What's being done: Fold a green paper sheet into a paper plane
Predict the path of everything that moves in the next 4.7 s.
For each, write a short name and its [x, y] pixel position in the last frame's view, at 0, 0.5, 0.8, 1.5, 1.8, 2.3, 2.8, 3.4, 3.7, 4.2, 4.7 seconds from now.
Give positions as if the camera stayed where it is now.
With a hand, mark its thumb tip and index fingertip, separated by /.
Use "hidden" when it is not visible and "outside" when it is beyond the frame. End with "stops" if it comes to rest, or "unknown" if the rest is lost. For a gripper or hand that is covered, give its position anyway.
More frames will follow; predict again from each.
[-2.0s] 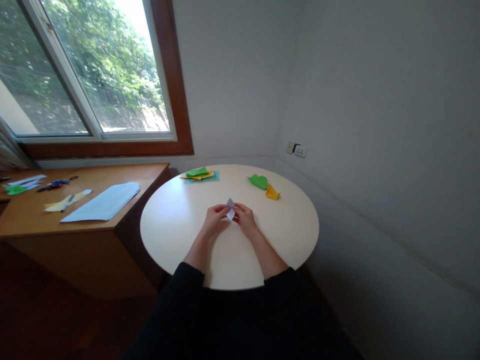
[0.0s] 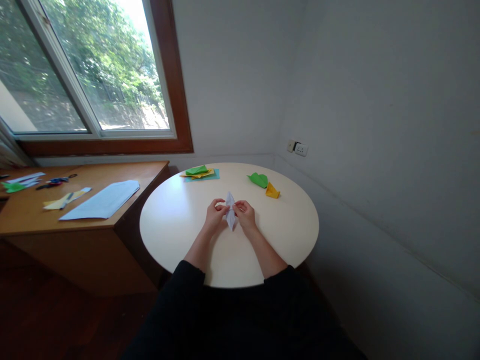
left hand: [231, 206]/[225, 203] [226, 201]/[227, 204] [224, 200]/[227, 202] [223, 200]/[220, 196] [223, 206]/[217, 191] [230, 210]/[229, 203] [232, 209]/[234, 208] [232, 205]/[227, 204] [230, 205]/[227, 202] stops

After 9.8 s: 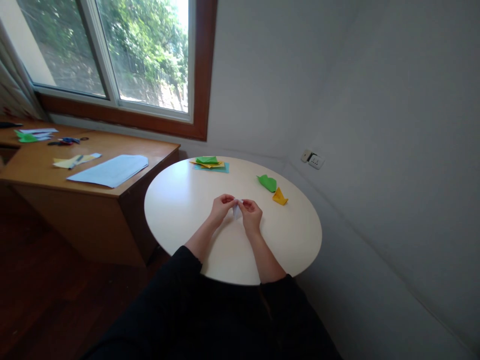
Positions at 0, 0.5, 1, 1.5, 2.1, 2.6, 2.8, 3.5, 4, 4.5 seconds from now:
white folded paper: [237, 209] [237, 211] [234, 204] [235, 205] [241, 198] [240, 192] [239, 187] stops
right hand: [239, 202]/[243, 201] [239, 202]/[242, 200] [239, 203]/[238, 199] [231, 208]/[234, 199] [242, 200]/[239, 199] [240, 194]/[240, 193] [240, 190]/[239, 189] [238, 186]/[239, 182] [241, 185]/[242, 185] [243, 186]/[243, 185]

